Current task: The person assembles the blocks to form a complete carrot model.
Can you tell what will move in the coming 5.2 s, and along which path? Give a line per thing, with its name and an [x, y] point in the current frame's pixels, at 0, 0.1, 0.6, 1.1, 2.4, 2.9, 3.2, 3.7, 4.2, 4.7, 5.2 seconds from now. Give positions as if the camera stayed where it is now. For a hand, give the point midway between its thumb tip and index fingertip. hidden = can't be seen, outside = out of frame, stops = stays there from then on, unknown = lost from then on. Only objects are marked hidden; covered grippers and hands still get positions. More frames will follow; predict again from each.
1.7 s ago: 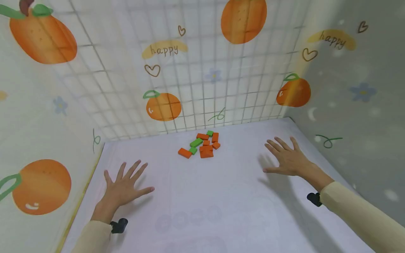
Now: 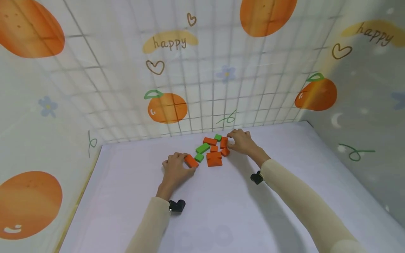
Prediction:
orange rectangular block: [191, 162] [191, 164] [195, 191] stops
orange rectangular block: [224, 143] [224, 142] [224, 142] [224, 142] [204, 184] [202, 188] stops
left hand: [191, 162] [191, 165] [194, 190] stops
right hand: [226, 141] [225, 141] [222, 141] [222, 142] [202, 185] [201, 189] [204, 180] [215, 144] [208, 139] [208, 140] [213, 143]

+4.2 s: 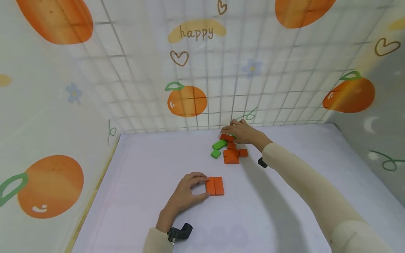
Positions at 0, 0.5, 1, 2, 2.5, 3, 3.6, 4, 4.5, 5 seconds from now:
orange rectangular block: [227, 138] [227, 138] [234, 139] [230, 182] [228, 187] stops
small orange square block: [243, 153] [243, 153] [243, 153] [243, 153] [243, 153] [243, 153] [243, 153] [244, 151] [240, 168] [228, 189]
right hand: [226, 136] [226, 137] [232, 141] [228, 181] [225, 185] [230, 169] [243, 152] [244, 154] [241, 170] [229, 190]

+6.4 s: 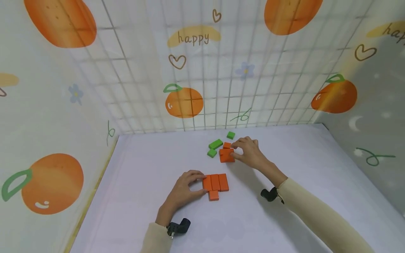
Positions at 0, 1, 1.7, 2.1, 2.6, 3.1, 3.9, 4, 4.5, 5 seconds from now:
small orange square block: [227, 145] [228, 143] [229, 173] [225, 191] [222, 193] stops
orange rectangular block: [227, 152] [227, 152] [227, 152] [227, 152] [227, 152] [227, 152] [227, 152] [227, 151] [229, 148] [229, 160]
right hand: [229, 152] [224, 144] [227, 175] [222, 193] [219, 195] [224, 181] [231, 151] [231, 152] [233, 150] [233, 162]

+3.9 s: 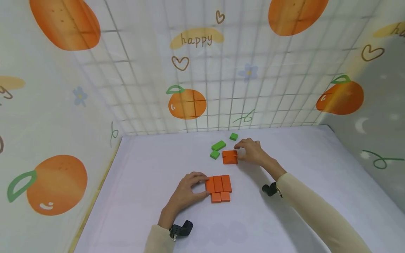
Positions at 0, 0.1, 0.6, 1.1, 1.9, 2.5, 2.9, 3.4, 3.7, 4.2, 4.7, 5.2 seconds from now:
orange rectangular block: [230, 153] [230, 153] [232, 150] [232, 162] [224, 199] [223, 206] stops
orange triangular block: [230, 160] [230, 160] [230, 160] [230, 160] [230, 160] [230, 160] [230, 160] [230, 160] [231, 162] [233, 163] [235, 176] [232, 201]
right hand: [234, 153] [234, 154] [236, 152] [236, 164] [230, 199] [228, 205] [231, 187] [230, 157] [230, 162] [231, 164] [234, 179] [231, 202]

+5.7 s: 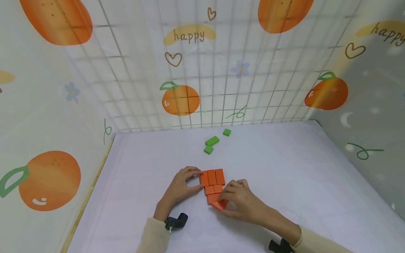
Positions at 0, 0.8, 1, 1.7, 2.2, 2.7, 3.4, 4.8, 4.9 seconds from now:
green rectangular block: [212, 141] [212, 141] [212, 141] [212, 141] [215, 141] [215, 151] [209, 164] stops
right hand: [218, 206] [217, 187] [218, 167] [214, 139] [218, 142] [218, 153] [212, 165] [204, 151] [201, 153]

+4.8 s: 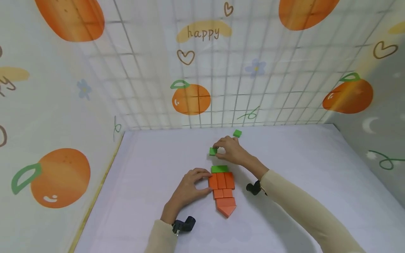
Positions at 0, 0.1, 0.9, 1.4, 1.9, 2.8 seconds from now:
small green square block: [213, 151] [211, 153] [209, 164] stops
small green square block: [237, 134] [237, 134] [237, 134] [237, 134] [238, 133] [231, 159]
right hand: [214, 153] [211, 155] [211, 161] [231, 137] [237, 134] [230, 159]

